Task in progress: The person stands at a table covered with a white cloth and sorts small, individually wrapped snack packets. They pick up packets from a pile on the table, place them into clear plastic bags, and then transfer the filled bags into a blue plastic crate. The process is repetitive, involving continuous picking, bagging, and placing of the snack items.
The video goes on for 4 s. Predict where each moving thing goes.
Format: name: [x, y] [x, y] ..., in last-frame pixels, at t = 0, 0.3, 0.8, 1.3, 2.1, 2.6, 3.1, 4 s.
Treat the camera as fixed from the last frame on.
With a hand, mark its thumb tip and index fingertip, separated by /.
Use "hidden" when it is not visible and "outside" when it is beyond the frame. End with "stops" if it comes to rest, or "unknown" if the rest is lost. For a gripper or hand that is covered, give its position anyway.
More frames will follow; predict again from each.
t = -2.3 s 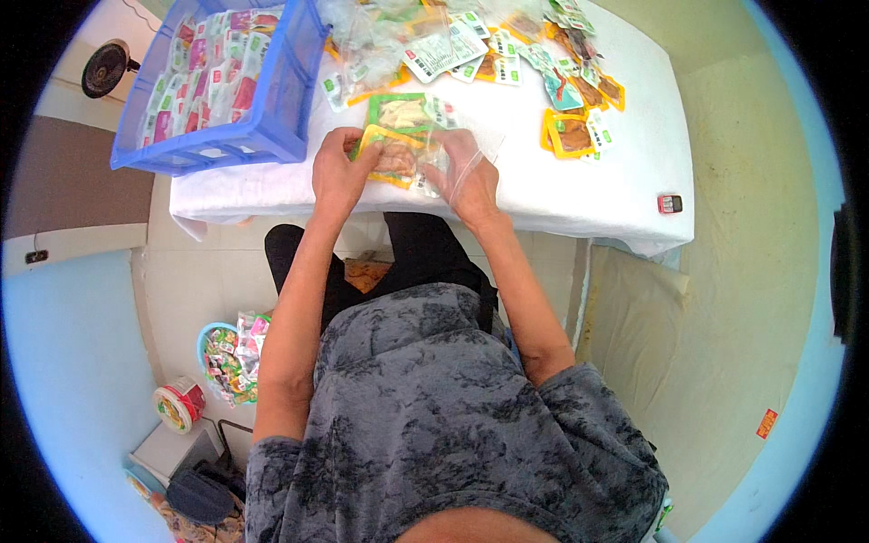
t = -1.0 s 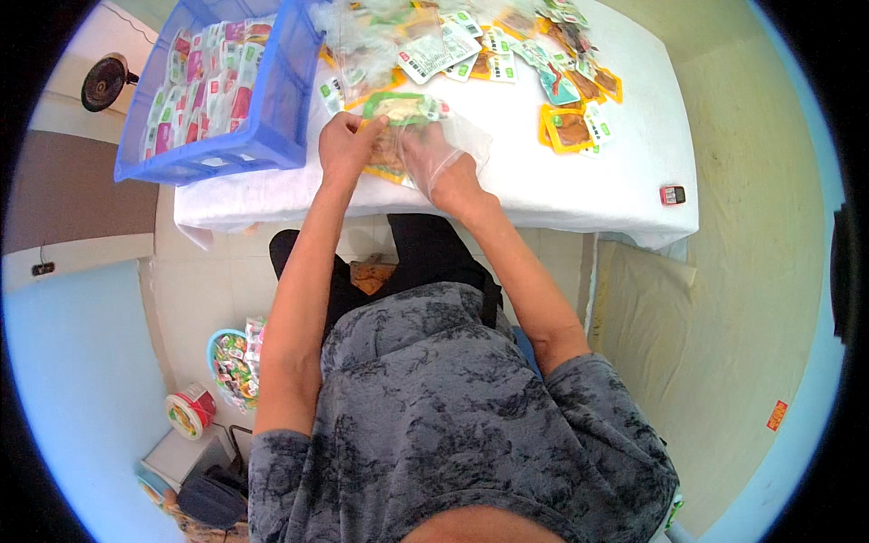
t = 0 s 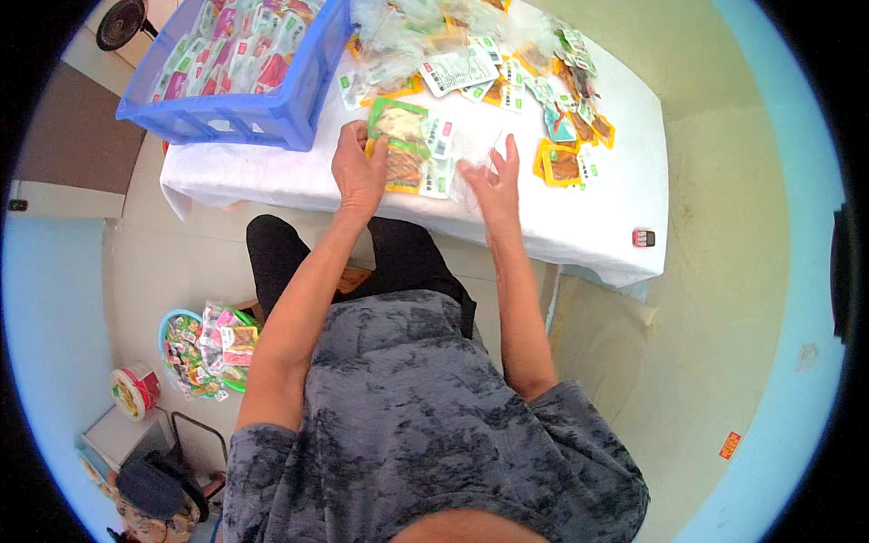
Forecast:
clear zip bag: [434, 152] [437, 139] [411, 102] [425, 108] [400, 113] [419, 128] [425, 109] [416, 116]
green snack packet: [410, 128] [407, 122] [391, 137] [399, 145] [379, 143] [408, 166] [389, 143] [383, 142]
orange snack packet: [410, 171] [418, 167] [444, 141] [446, 146] [429, 159] [459, 146] [457, 145] [440, 149]
left hand: [386, 138]/[365, 127] [388, 147]/[353, 112] [399, 128]/[359, 81] [407, 135]/[401, 112] [364, 121]/[374, 109] [370, 124]/[392, 118] [409, 144]/[387, 118] [370, 79]/[379, 85]
right hand: [465, 165]/[509, 140] [475, 147]/[510, 107] [451, 90]/[436, 28] [475, 108]/[474, 71] [455, 135]/[484, 76] [455, 146]/[473, 139] [447, 155]/[449, 132] [495, 99]/[479, 102]

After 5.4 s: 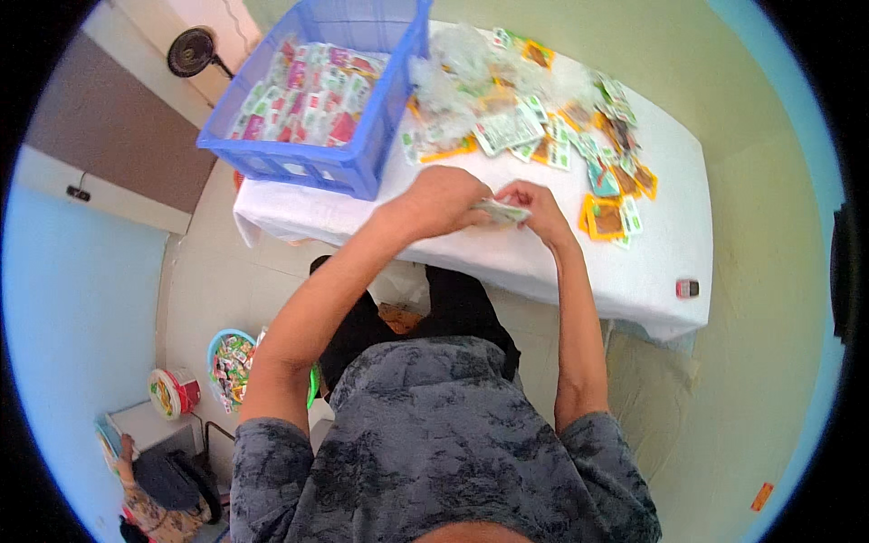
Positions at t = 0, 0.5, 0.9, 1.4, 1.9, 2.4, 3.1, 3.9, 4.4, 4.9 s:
clear zip bag: [494, 212] [432, 86] [336, 32] [299, 60] hidden hidden hidden hidden hidden hidden
green snack packet: [478, 213] [416, 118] [332, 52] hidden hidden hidden hidden hidden hidden hidden
orange snack packet: [511, 213] [459, 62] [340, 14] hidden hidden hidden hidden hidden hidden hidden
clear zip bag: hidden hidden hidden hidden [472, 112] [472, 197] [451, 226] [448, 215] [450, 222] [439, 214]
left hand: [482, 218]/[481, 198] [408, 50]/[400, 64] [315, 15]/[309, 28] [316, 50]/[304, 39] [444, 213]/[446, 180] [437, 190]/[418, 161] [446, 218]/[439, 218] [450, 226]/[438, 221] [453, 228]/[448, 230] [405, 207]/[402, 201]
right hand: [507, 208]/[499, 201] [507, 211]/[506, 210] [503, 215]/[505, 212] [499, 212]/[501, 211] [470, 112]/[482, 100] [503, 171]/[498, 170] [481, 187]/[478, 173] [451, 219]/[456, 217] [461, 215]/[461, 227] [475, 212]/[480, 212]

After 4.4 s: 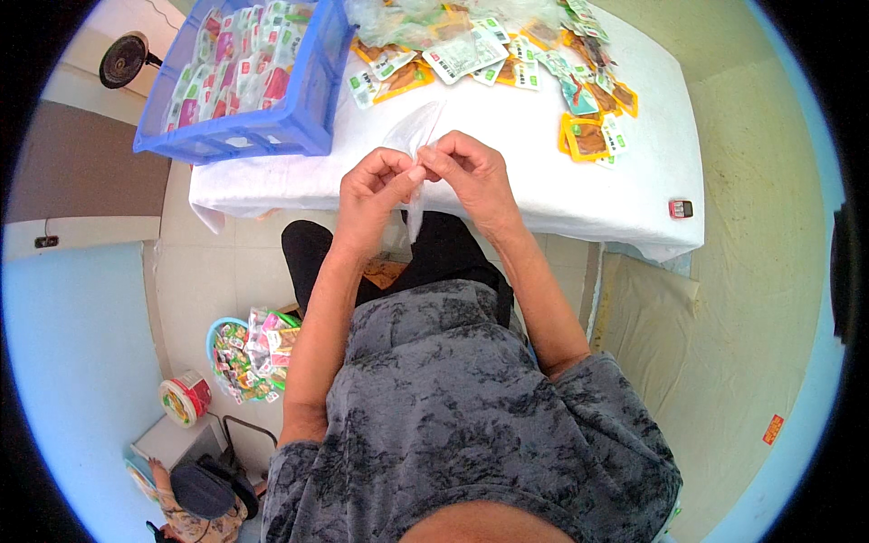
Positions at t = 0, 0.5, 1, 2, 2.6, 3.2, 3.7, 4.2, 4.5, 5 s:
clear zip bag: [413, 163] [399, 156] [399, 143] [397, 142] [368, 121] [369, 129] [365, 129] [369, 115] [374, 126] [377, 126]
orange snack packet: [593, 138] [593, 138] [593, 138] [481, 123] [475, 118] stops
green snack packet: hidden hidden hidden hidden hidden hidden hidden [512, 34] [536, 120] [516, 148]
left hand: [417, 168]/[413, 172] [358, 156]/[354, 150] [382, 162]/[380, 156] [384, 163]/[383, 153] [393, 148]/[396, 136] [394, 157]/[397, 144] [396, 152]/[400, 139] [396, 143]/[397, 136] [397, 146]/[399, 128] [406, 165]/[409, 129]
right hand: [424, 153]/[426, 166] [441, 147]/[446, 146] [454, 137]/[458, 122] [493, 130]/[507, 106] [559, 84]/[572, 69] [557, 41]/[573, 25] [515, 43]/[516, 42] [532, 70]/[531, 65] [572, 118]/[570, 116] [527, 152]/[535, 145]

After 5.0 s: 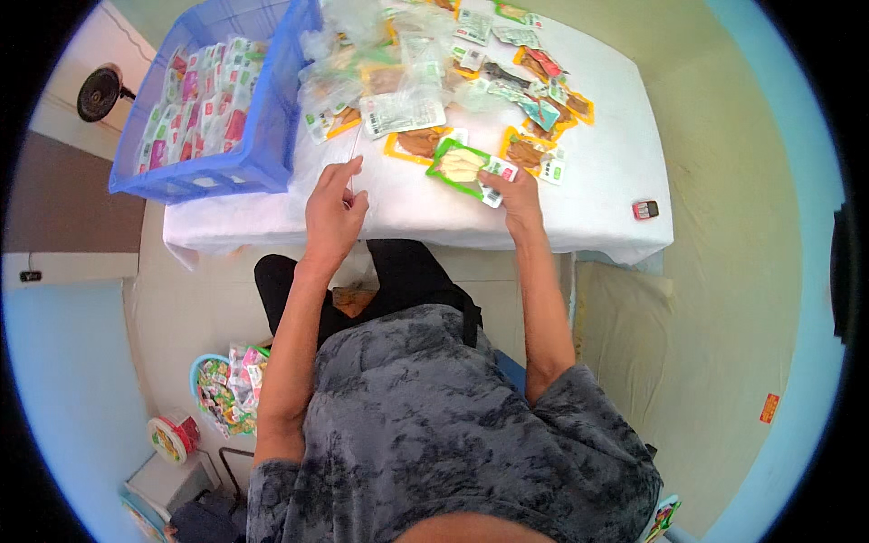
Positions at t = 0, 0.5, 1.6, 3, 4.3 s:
clear zip bag: [333, 160] [323, 169] [374, 195] [366, 173] [375, 189]
orange snack packet: [424, 143] [424, 143] [424, 143] [424, 143] [471, 162]
green snack packet: [471, 170] [425, 179] [355, 188] [338, 157] [358, 153]
left hand: [363, 197]/[363, 161] [363, 207]/[359, 143] [440, 260]/[464, 203] [323, 206]/[324, 210] [371, 221]/[371, 178]
right hand: [482, 173]/[491, 165] [443, 182]/[451, 180] [384, 176]/[378, 161] [348, 155]/[346, 147] [490, 165]/[497, 160]

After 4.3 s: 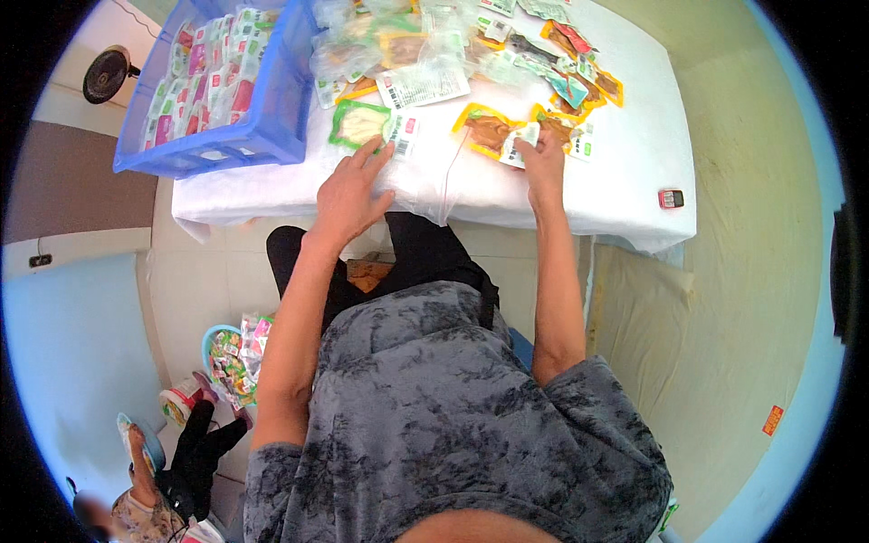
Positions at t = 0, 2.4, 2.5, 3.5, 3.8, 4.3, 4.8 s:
clear zip bag: [394, 160] [413, 148] [414, 146] [400, 135] [396, 144] stops
orange snack packet: [496, 136] [383, 174] [383, 173] [371, 162] stops
orange snack packet: [562, 133] [562, 133] [562, 133] [562, 133] [563, 134] [534, 126] [519, 120]
left hand: [389, 193]/[390, 148] [465, 146]/[460, 134] [462, 149]/[455, 136] [383, 162]/[373, 126] [403, 169]/[395, 132] [396, 170]/[394, 137] [391, 168]/[393, 138]
right hand: [516, 140]/[523, 136] [430, 150]/[432, 150] [429, 153]/[433, 152] [453, 143]/[453, 137] [570, 144]/[592, 134] [550, 148]/[567, 132] [518, 93]/[525, 80]

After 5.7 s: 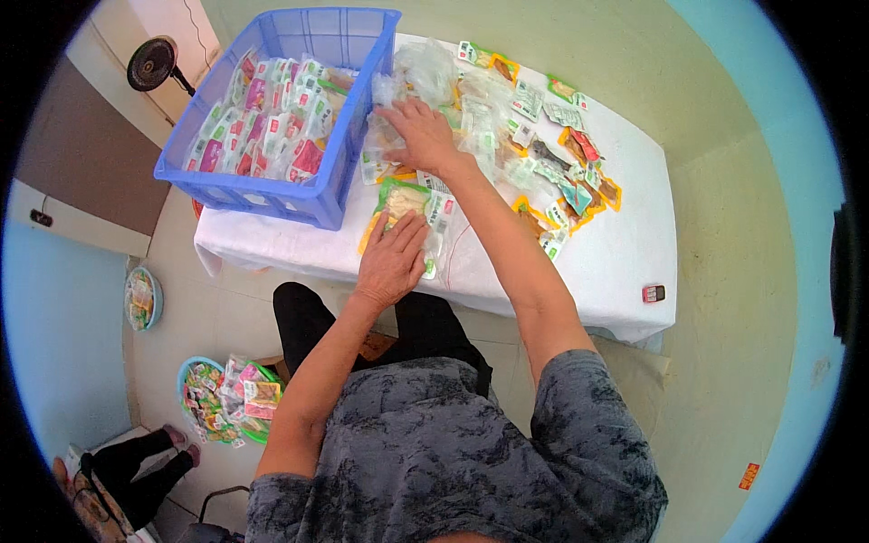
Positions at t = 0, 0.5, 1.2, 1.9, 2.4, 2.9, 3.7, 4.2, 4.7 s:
clear zip bag: [418, 231] [418, 231] [418, 231] [418, 231] [426, 231] [425, 233] [429, 236] [433, 228] [437, 225]
orange snack packet: [396, 244] [396, 244] [396, 244] [396, 244] [396, 244] [396, 244] [398, 249] [404, 242] [415, 244]
orange snack packet: hidden [400, 139] [398, 140] [495, 178] [483, 193] [533, 211] [429, 221] [417, 209] [423, 202]
bunch of clear plastic bags: [434, 109] [498, 117] [502, 131] stops
left hand: [418, 252]/[424, 226] [420, 252]/[425, 228] [420, 253]/[425, 226] [384, 230]/[373, 196] [470, 264]/[459, 226] [456, 246]/[448, 236] [491, 251]/[488, 242] [479, 261]/[476, 252] [410, 253]/[413, 234]
right hand: [398, 126]/[392, 113] [485, 136]/[481, 124] [417, 151]/[405, 144] [529, 195]/[520, 187] [515, 205]/[522, 204] [555, 227]/[556, 223] [470, 236]/[464, 225] [452, 211]/[452, 204] [445, 219]/[466, 194]

